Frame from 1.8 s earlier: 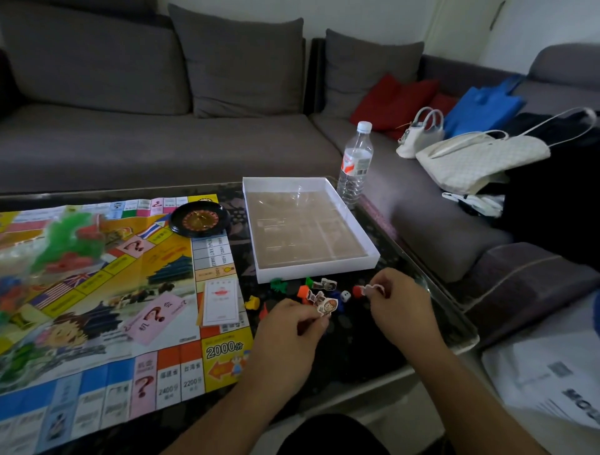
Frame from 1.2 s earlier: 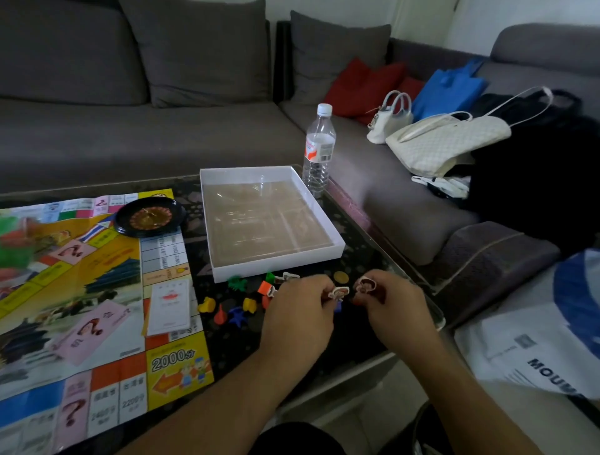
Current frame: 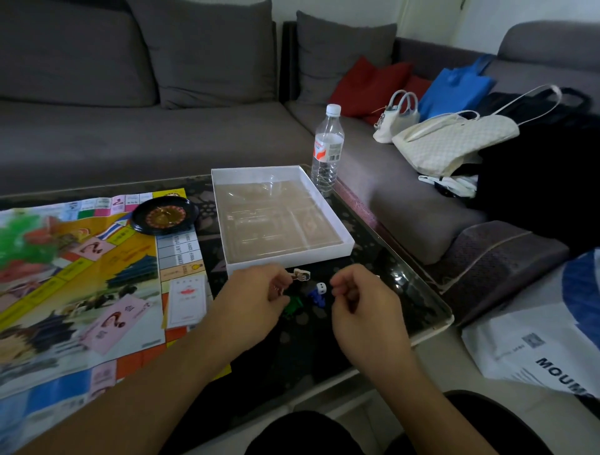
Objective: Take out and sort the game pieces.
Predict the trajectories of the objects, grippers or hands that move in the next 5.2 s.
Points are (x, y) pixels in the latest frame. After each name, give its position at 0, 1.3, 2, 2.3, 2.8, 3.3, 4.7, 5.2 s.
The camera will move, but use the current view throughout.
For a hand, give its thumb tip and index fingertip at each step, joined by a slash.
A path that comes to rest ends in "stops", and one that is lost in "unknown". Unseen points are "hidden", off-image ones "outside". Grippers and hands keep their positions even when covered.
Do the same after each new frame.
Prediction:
character standee with green base: (299, 275) (305, 269) (340, 304) stops
white die: (321, 288) (321, 288) hidden hidden hidden (291, 281) stops
left hand: (288, 295)/(293, 278) (298, 267)/(299, 266) (318, 302)/(332, 292) (326, 278)/(326, 274) (297, 271)/(290, 271) (285, 281)/(285, 272) (277, 290)/(284, 290) (242, 287)/(261, 267)
right hand: (337, 301)/(327, 291) (368, 321)/(369, 304) (379, 328)/(372, 311) (408, 276)/(402, 267) (339, 279)/(350, 248) (339, 276)/(351, 243) (296, 293)/(296, 284) (305, 298)/(297, 279)

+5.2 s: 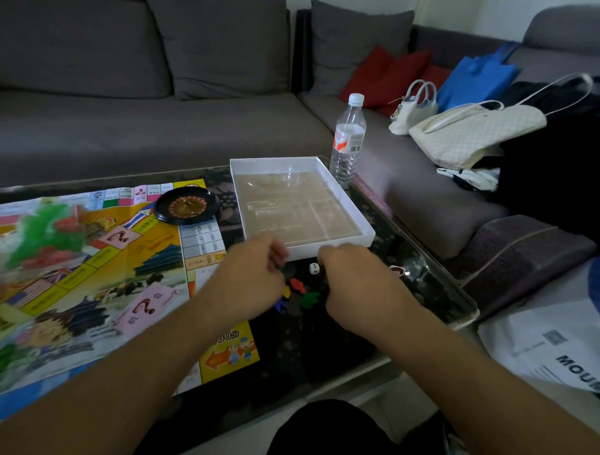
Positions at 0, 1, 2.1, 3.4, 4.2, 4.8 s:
yellow plastic pawn: (247, 289) (247, 289) (247, 289) (286, 282) hidden hidden
yellow plastic pawn: (285, 292) (285, 292) hidden (296, 276) (297, 286) (297, 286)
green plastic pawn: (283, 273) hidden (314, 296) (308, 299) stops
red plastic pawn: (297, 284) (330, 276) (322, 320) stops
red plastic pawn: hidden hidden hidden hidden (258, 293) (249, 280)
blue plastic pawn: (279, 305) (279, 305) (279, 305) (279, 305) (279, 305) (269, 285)
left hand: (269, 277)/(287, 258) (270, 273)/(278, 262) (309, 316)/(317, 302) (282, 275)/(284, 274) (266, 299)/(266, 293) (257, 286)/(261, 278)
right hand: (332, 289)/(324, 270) (321, 280)/(318, 273) (331, 319)/(330, 311) (306, 271)/(302, 266) (299, 289)/(288, 280) (263, 289)/(273, 282)

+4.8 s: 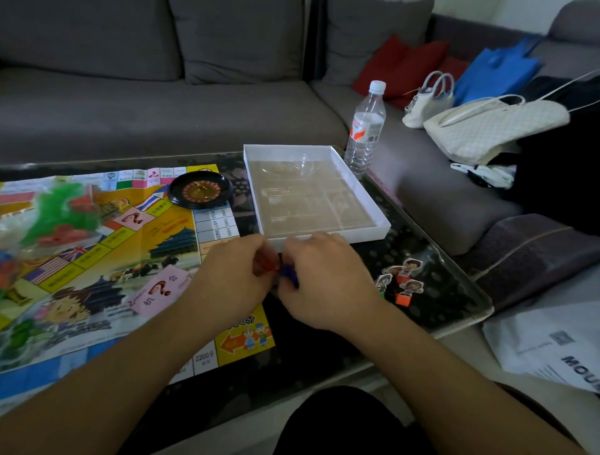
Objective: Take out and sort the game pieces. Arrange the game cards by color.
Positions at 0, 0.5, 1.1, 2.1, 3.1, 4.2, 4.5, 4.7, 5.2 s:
green plastic pawn: (322, 311) (322, 311) (322, 311) (324, 309) hidden (299, 285) stops
red plastic pawn: (339, 309) (339, 309) (339, 309) (339, 309) (335, 309) (323, 304) stops
red plastic pawn: (268, 265) (299, 298) (309, 300) hidden (317, 301) (297, 302) stops
blue plastic pawn: (288, 272) (367, 310) (355, 304) stops
stack of white cards: (226, 275) (226, 275) (226, 275) (226, 275) (226, 275) (226, 275) (226, 275) (226, 275) (212, 287)
left hand: (275, 273)/(280, 265) (303, 298)/(313, 294) (308, 306)/(320, 290) (331, 318)/(330, 305) (318, 303)/(322, 293) (267, 293)/(243, 326) (178, 322)/(146, 364) (95, 356)/(61, 399) (16, 342)/(1, 388)
right hand: (282, 275)/(294, 268) (361, 319)/(355, 302) (353, 309)/(350, 295) (372, 333)/(364, 319) (337, 307)/(334, 299) (389, 300)/(400, 336) (309, 246)/(317, 277) (242, 252)/(233, 252) (220, 284)/(198, 252)

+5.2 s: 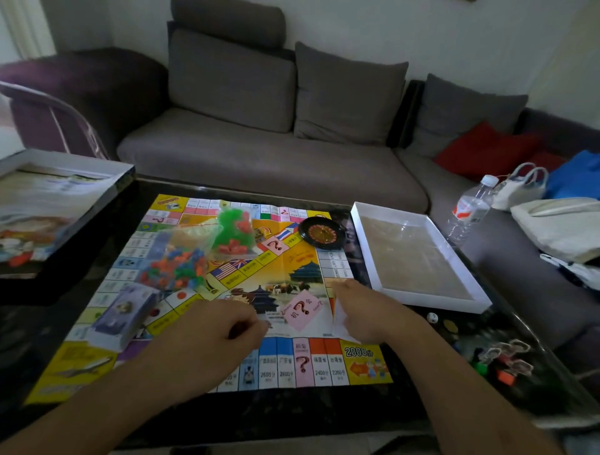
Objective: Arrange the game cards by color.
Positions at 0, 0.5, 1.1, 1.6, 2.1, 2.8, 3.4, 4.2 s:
stack of white cards: (341, 317) (351, 321) (275, 333) (241, 280) (245, 273) (269, 279) (248, 287) hidden
stack of red cards: hidden hidden hidden (212, 254) (203, 249) (187, 252) (178, 254) (232, 280)
stack of yellow cards: hidden hidden hidden (198, 255) (180, 245) (157, 229) (148, 227) (207, 248)
left hand: (269, 321)/(253, 349) (283, 318)/(269, 340) (294, 284)/(323, 315) (237, 264)/(250, 258) (227, 259)/(227, 257) (203, 247)/(205, 243) (190, 245)/(193, 239) (221, 262)/(234, 261)
right hand: (351, 317)/(331, 286) (345, 326)/(342, 296) (276, 334)/(271, 296) (244, 267)/(242, 261) (247, 264)/(239, 255) (268, 276)/(260, 260) (253, 290)/(255, 254) (242, 272)/(229, 274)

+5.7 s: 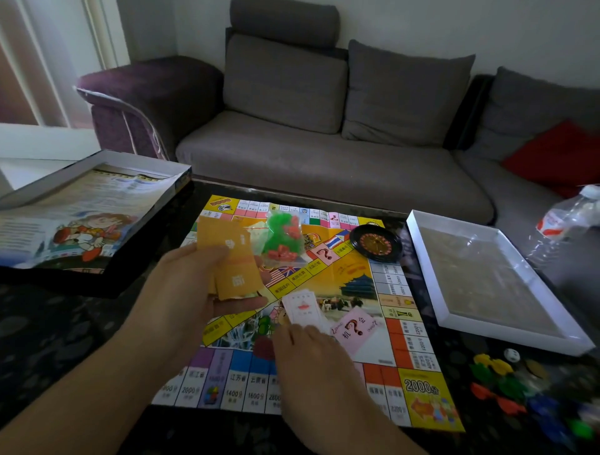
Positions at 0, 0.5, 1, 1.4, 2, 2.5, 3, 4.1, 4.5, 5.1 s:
stack of red cards: (265, 348) (335, 279) (347, 274) (344, 275) (345, 278) stops
stack of yellow cards: (230, 258) (254, 295) (267, 314) (266, 321) (253, 325) stops
stack of purple play money: (174, 314) (174, 314) (174, 314) (174, 314) (179, 311) (184, 309) (201, 307) (185, 314) (179, 315) (182, 327)
left hand: (231, 247)/(241, 246) (252, 288)/(252, 288) (255, 308)/(251, 321) (246, 314)/(240, 327) (231, 304)/(200, 276) (190, 335)/(169, 321) (181, 333)/(172, 308) (182, 340)/(167, 307) (179, 328)/(172, 304) (187, 335)/(182, 309)
right hand: (285, 377)/(274, 332) (336, 275)/(332, 281) (351, 278)/(357, 278) (347, 272)/(355, 261) (327, 282)/(329, 270) (300, 301)/(299, 289) (245, 349)/(248, 297) (184, 325)/(204, 301) (183, 327)/(170, 304) (187, 342)/(181, 303)

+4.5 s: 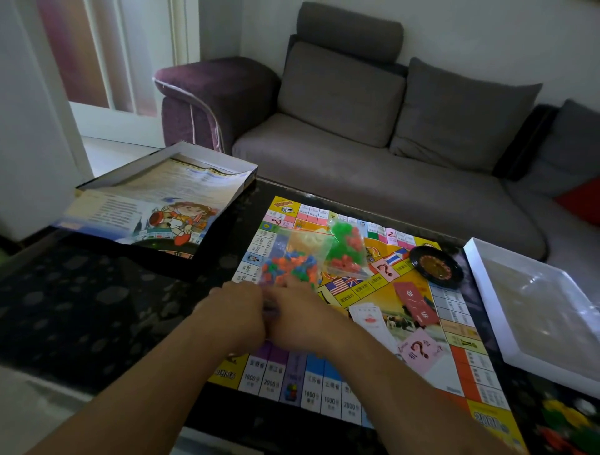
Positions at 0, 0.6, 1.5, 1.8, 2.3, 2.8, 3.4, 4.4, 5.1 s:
stack of purple play money: (269, 311) (272, 323) (276, 314) (263, 291) (269, 270) (255, 261) (240, 253) (251, 260) (265, 263)
pink play banknotes: hidden hidden (258, 336) (258, 336) (258, 336) (258, 336) (250, 332) (254, 385) (259, 405)
left hand: (262, 322)/(253, 298) (269, 331)/(263, 305) (285, 337)/(289, 306) (273, 315)/(276, 311) (288, 264)/(292, 281) (273, 254)/(281, 265) (256, 250)/(262, 256) (267, 256)/(270, 262) (278, 258)/(281, 264)
right hand: (264, 322)/(251, 297) (267, 337)/(261, 299) (280, 322)/(266, 295) (266, 297)/(255, 257) (286, 273)/(296, 270) (286, 274)/(293, 244) (258, 339)/(258, 290) (221, 439)/(231, 354) (229, 431)/(248, 335)

